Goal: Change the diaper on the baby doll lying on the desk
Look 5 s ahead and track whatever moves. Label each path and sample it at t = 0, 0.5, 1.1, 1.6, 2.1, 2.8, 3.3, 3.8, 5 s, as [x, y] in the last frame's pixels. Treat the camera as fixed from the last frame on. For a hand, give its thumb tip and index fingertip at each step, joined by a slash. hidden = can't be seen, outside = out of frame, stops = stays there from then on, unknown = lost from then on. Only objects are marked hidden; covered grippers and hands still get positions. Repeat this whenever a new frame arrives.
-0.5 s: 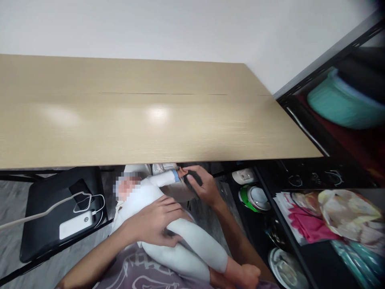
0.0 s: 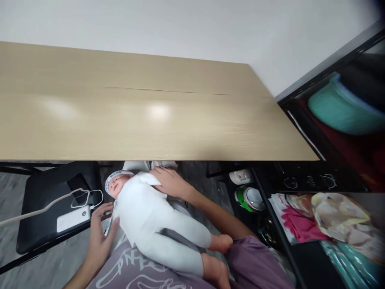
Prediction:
baby doll in white outfit: [146, 214] [162, 241] [162, 148] [160, 116] [158, 96] [153, 90] stops
white diaper with orange waistband: [165, 165] [165, 165] [165, 165] [165, 165] [165, 165] [165, 165] [165, 165] [169, 194] [150, 196]
left hand: [117, 217]/[112, 208] [119, 230]/[104, 209] [139, 137]/[135, 131] [140, 110]/[134, 104] [135, 96]/[129, 87] [125, 94]/[118, 83] [154, 188]/[150, 192] [174, 188]/[168, 187] [153, 193]/[150, 191]
right hand: [152, 183]/[150, 178] [180, 193]/[170, 175] [186, 135]/[189, 132] [179, 109]/[182, 107] [177, 98]/[180, 89] [183, 101]/[189, 87] [181, 181]/[181, 177] [173, 181]/[174, 182] [159, 174]/[161, 158]

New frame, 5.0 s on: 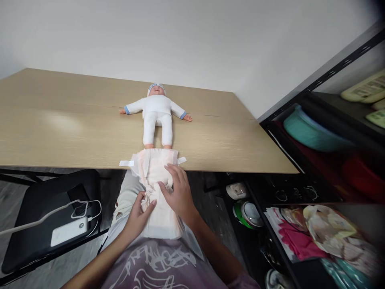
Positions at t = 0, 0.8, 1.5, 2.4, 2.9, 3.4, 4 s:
baby doll in white outfit: [157, 111] [157, 111] [160, 106] [162, 95] [156, 101] [157, 108] [158, 110]
white diaper with orange waistband: [158, 191] [158, 179] [159, 163] hidden hidden [157, 134] [157, 134]
left hand: [156, 199]/[152, 199] [143, 145]/[161, 140] [172, 126]/[182, 127] [167, 106]/[175, 95] [169, 117]/[176, 110] [145, 141]/[150, 136] [143, 142]/[150, 141]
right hand: [161, 181]/[164, 167] [149, 176]/[148, 161] [154, 162]/[152, 147] unknown

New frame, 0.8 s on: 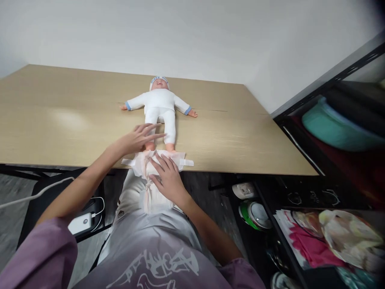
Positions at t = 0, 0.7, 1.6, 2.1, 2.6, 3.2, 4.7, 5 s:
baby doll in white outfit: [160, 106] [161, 101] [164, 89] [157, 96] [158, 104] stops
white diaper with orange waistband: [159, 180] [160, 163] hidden hidden [159, 132] [159, 132] [159, 112] [158, 114]
left hand: [144, 144]/[163, 138] [173, 123]/[184, 124] [168, 101]/[177, 88] [170, 114]/[178, 105] [145, 140]/[151, 134] [143, 141]/[151, 140] [153, 96]/[152, 105] [152, 98]/[150, 107]
right hand: [150, 176]/[149, 160] [156, 161]/[153, 145] unknown

